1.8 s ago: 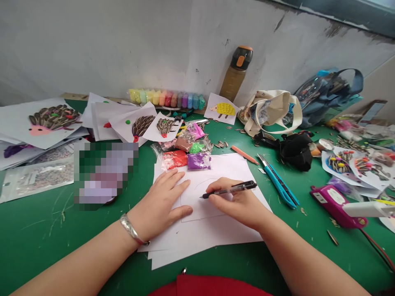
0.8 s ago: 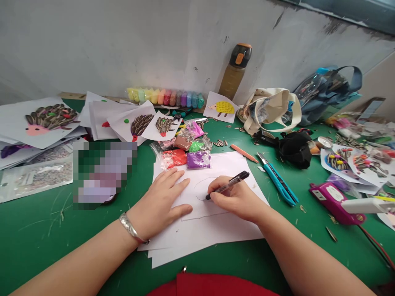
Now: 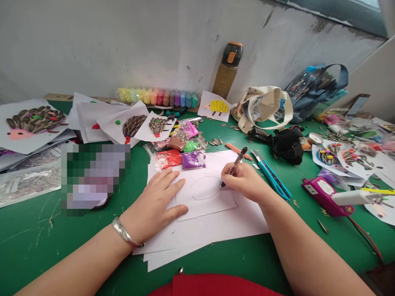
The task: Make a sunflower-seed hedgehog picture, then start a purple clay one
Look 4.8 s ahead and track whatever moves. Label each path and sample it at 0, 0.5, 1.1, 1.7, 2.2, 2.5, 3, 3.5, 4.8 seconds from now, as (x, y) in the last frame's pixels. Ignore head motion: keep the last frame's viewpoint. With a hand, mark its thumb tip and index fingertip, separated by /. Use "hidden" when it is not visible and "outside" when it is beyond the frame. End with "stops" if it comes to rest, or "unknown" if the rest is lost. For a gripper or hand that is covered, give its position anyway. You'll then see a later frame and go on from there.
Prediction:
black pen: (235, 167) (237, 163) (238, 162) (248, 157) (238, 194) (235, 192) stops
right hand: (226, 180)/(225, 182) (228, 174)/(227, 177) (228, 173)/(228, 176) (237, 156)/(237, 163) (218, 196)/(216, 199) (218, 194)/(216, 199) stops

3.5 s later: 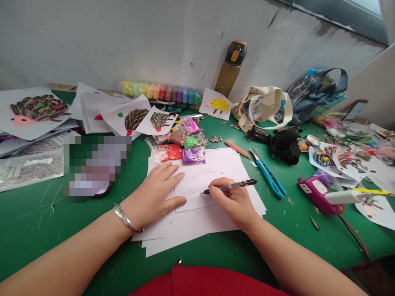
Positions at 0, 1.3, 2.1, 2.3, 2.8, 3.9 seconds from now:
black pen: (229, 187) (230, 185) (228, 187) (227, 188) (243, 177) (237, 179)
right hand: (212, 188)/(209, 195) (213, 186)/(212, 194) (212, 191)/(211, 197) (211, 192)/(210, 198) (223, 179)/(223, 186) (222, 185)/(223, 192)

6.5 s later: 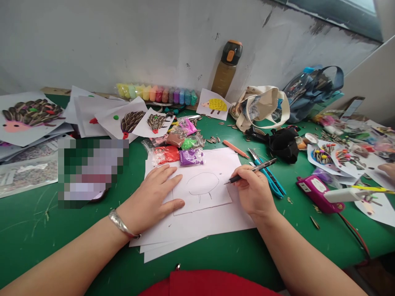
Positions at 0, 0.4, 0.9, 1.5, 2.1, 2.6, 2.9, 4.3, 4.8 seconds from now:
black pen: (251, 172) (245, 173) (218, 190) (214, 188) (213, 187) (210, 193) (211, 191) (227, 173) (241, 164)
right hand: (237, 171)/(236, 176) (228, 174)/(226, 177) (197, 188)/(191, 185) (197, 187)/(192, 187) (196, 188)/(191, 188) (191, 193)/(187, 193) (193, 194)/(189, 196) (210, 172)/(208, 173) (230, 159)/(225, 151)

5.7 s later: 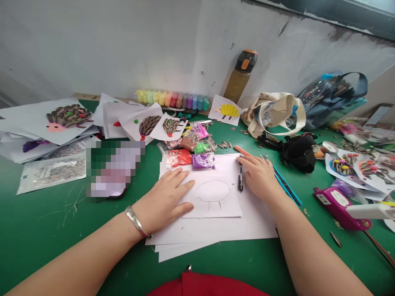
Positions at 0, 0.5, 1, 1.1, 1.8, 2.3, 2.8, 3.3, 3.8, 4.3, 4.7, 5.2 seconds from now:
black pen: (241, 177) (241, 177) (241, 177) (241, 177) (243, 172) (242, 161) (245, 161) stops
bag of purple clay: (203, 161) (203, 161) (203, 161) (204, 162) (199, 152) (196, 151) (197, 151) (196, 151) (206, 151) (205, 154) stops
left hand: (190, 205)/(194, 183) (190, 198)/(194, 182) (201, 171)/(205, 161) (200, 167)/(204, 159) (195, 156)/(195, 152) (193, 153)/(191, 150) (194, 152)/(193, 150) (194, 151)/(195, 149) (200, 153)/(205, 159) (206, 163)/(209, 163) (208, 166)/(207, 170) (207, 163)/(206, 171)
right hand: (251, 173)/(236, 160) (246, 166)/(234, 160) (238, 168)/(228, 167) (237, 168)/(227, 168) (234, 169)/(229, 164) (242, 171)/(233, 166) (236, 176)/(221, 173) (234, 171)/(225, 169) (205, 163)/(206, 152) (205, 167)/(203, 168) (208, 168)/(205, 171) (206, 167)/(203, 166)

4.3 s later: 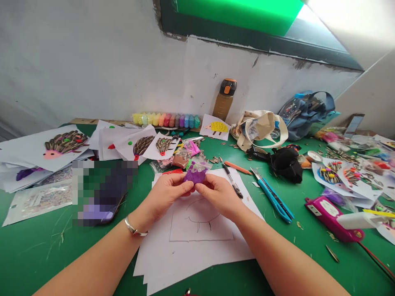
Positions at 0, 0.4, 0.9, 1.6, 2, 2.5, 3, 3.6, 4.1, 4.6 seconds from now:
bag of purple clay: (196, 172) (196, 173) (195, 173) (195, 180) (196, 185) (196, 187) (195, 191) (195, 196) (191, 200) (194, 195)
left hand: (196, 183)/(199, 181) (198, 185)/(198, 189) (196, 183)/(196, 190) (197, 184)/(196, 192) (199, 188)/(201, 189) (198, 188)/(198, 192) (198, 188)/(196, 197) (200, 194)/(190, 205) (198, 193)/(188, 204) (200, 193)/(198, 200)
right hand: (196, 186)/(195, 186) (198, 187)/(196, 190) (196, 187)/(193, 185) (196, 188)/(193, 186) (195, 188)/(190, 184) (199, 187)/(196, 188) (198, 190)/(194, 191) (201, 193)/(197, 184) (197, 198)/(197, 192) (200, 193)/(201, 188)

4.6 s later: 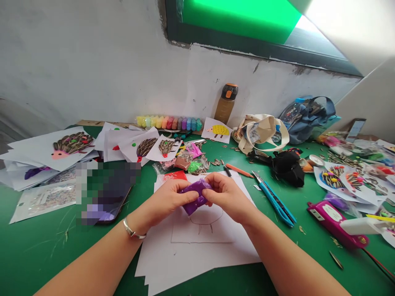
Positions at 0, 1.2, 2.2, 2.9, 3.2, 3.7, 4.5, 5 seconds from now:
bag of purple clay: (196, 197) (193, 196) (196, 201) (195, 196) (196, 197) (195, 195) (191, 192) (189, 191)
left hand: (202, 194)/(200, 202) (200, 191)/(196, 199) (204, 193)/(200, 203) (200, 189)/(196, 198) (201, 190)/(196, 199) (199, 188)/(195, 196) (196, 185)/(192, 195) (195, 183)/(191, 192)
right hand: (202, 194)/(203, 189) (199, 194)/(200, 191) (200, 191)/(204, 196) (201, 188)/(203, 194) (200, 186)/(204, 189) (202, 183)/(205, 190) (197, 194)/(198, 190) (198, 197)/(200, 202)

